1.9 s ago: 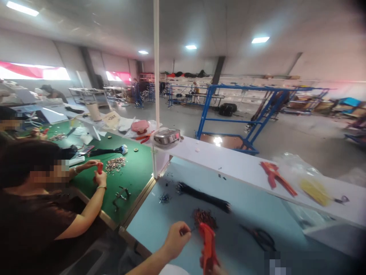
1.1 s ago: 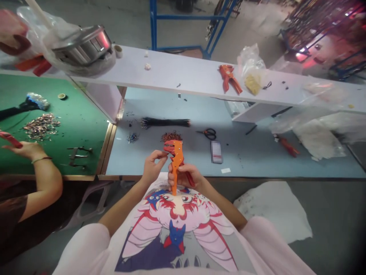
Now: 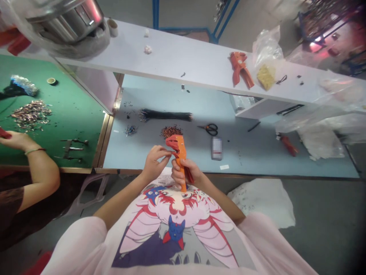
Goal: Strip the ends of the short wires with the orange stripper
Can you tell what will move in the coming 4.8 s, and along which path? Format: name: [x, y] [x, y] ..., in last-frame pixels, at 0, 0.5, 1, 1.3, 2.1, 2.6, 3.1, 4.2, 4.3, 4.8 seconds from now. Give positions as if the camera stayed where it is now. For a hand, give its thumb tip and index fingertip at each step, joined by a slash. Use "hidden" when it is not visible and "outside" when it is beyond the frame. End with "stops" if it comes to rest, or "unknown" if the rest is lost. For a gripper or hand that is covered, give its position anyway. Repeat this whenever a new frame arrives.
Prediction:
orange wire stripper: [181, 155] [178, 146] [179, 145] [181, 150] [181, 154] [181, 158] [179, 159] [179, 159] [178, 157] [180, 150]
short black wire: [171, 152] [170, 146] [165, 149] [155, 151] [158, 151] [159, 152] [161, 154] [159, 154] [158, 154] [154, 148]
left hand: [170, 155]/[174, 155] [171, 148]/[173, 148] [165, 151]/[166, 150] [158, 152]/[156, 153] [158, 153]/[160, 153] [157, 153]/[161, 153] [159, 156]/[161, 155] [158, 156]/[159, 157] [157, 156]/[159, 157] [153, 151]/[153, 151]
right hand: [179, 159]/[179, 168] [175, 145]/[177, 153] [180, 143]/[174, 150] [177, 155]/[178, 156] [180, 166]/[176, 164] [180, 174]/[175, 171] [177, 173]/[176, 175] [174, 170]/[180, 176] [174, 168]/[180, 174] [176, 156]/[177, 159]

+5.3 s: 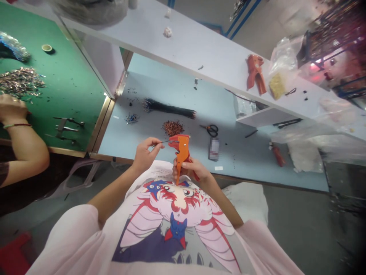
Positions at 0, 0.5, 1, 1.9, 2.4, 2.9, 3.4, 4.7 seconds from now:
short black wire: [163, 142] [163, 144] [164, 144] [162, 144] [155, 143] [160, 143] [158, 146] [159, 150]
left hand: [160, 144]/[161, 145] [161, 146]/[163, 147] [161, 146]/[162, 147] [160, 147]/[161, 148] [154, 145]/[155, 146] [159, 145]/[159, 146] [156, 147]/[156, 148] [154, 151]/[154, 152]
right hand: [182, 165]/[176, 165] [180, 166]/[176, 167] [179, 167]/[176, 167] [177, 163]/[178, 170] [177, 151]/[175, 156] [177, 156]/[178, 150] [178, 145]/[176, 147] [165, 151]/[162, 152]

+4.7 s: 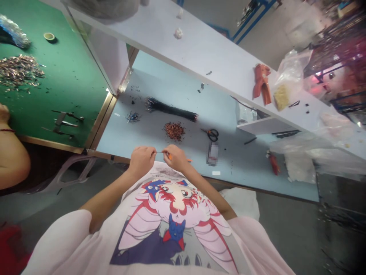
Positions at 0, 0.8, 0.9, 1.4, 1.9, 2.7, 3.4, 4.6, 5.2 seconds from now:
orange wire stripper: [178, 159] [178, 159] [178, 159] [178, 159] [178, 159] [183, 150] [180, 157] [183, 153] [179, 141]
short black wire: [160, 152] [156, 157] [157, 157] [153, 147] [165, 151] [158, 141] [169, 153] [174, 151] [172, 141]
left hand: [155, 153]/[155, 154] [152, 158]/[151, 160] [147, 157]/[146, 159] [153, 150]/[150, 151] [166, 155]/[163, 156] [158, 147]/[156, 146] [167, 154]/[168, 155] [174, 153]/[177, 153] [171, 143]/[173, 143]
right hand: [166, 153]/[162, 154] [163, 158]/[162, 159] [170, 156]/[169, 157] [174, 140]/[173, 138] [175, 139]/[173, 142] [181, 158]/[177, 154] [183, 167]/[175, 166] [184, 160]/[179, 164] [175, 139]/[176, 145]

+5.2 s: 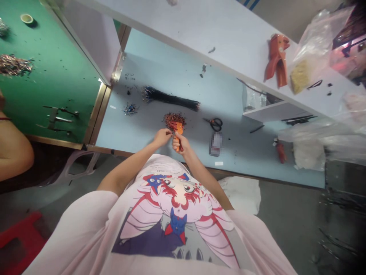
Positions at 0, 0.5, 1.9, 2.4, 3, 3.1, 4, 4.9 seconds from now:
orange wire stripper: [179, 134] [184, 142] [170, 156] [170, 156] [171, 149] [171, 149] [186, 148] [183, 153]
short black wire: [172, 133] [153, 137] [166, 149] [169, 149] [160, 146] [159, 145] [160, 140] [162, 142]
left hand: [171, 135]/[173, 135] [156, 139]/[154, 139] [167, 154]/[167, 152] [169, 156]/[169, 153] [160, 150]/[160, 149] [159, 148]/[158, 147] [160, 142]/[161, 141] [160, 144]/[163, 145]
right hand: [175, 131]/[176, 138] [179, 147]/[181, 148] [170, 149]/[169, 151] [172, 146]/[173, 150] [172, 153]/[174, 146] [172, 156]/[174, 146] [180, 159]/[176, 155] [175, 169]/[172, 169]

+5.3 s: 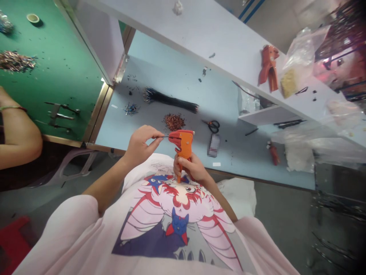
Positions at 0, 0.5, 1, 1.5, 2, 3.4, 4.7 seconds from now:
orange wire stripper: [185, 148] [190, 142] [187, 149] [186, 150] [187, 149] [173, 148] [175, 148]
short black wire: [165, 137] [164, 135] [167, 137] [168, 137] [167, 138] [145, 144] [163, 147]
left hand: [162, 138]/[165, 138] [161, 137]/[164, 137] [164, 139]/[167, 138] [165, 139]/[167, 138] [164, 140]/[166, 139] [148, 142]/[147, 145] [162, 150]/[161, 150]
right hand: [178, 159]/[179, 168] [186, 150]/[181, 154] [182, 164]/[177, 161] [179, 163]/[177, 164] [180, 158]/[183, 167] [176, 152]/[177, 148] [166, 148]/[162, 151]

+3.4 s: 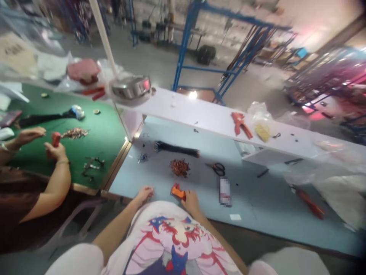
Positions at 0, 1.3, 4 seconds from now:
short black wire: [153, 190] [170, 192] [169, 193]
left hand: [156, 187]/[155, 191] [168, 195]/[168, 196] [166, 200]/[167, 200]
right hand: [184, 199]/[185, 195] [172, 192]/[169, 197] [174, 196]/[169, 198]

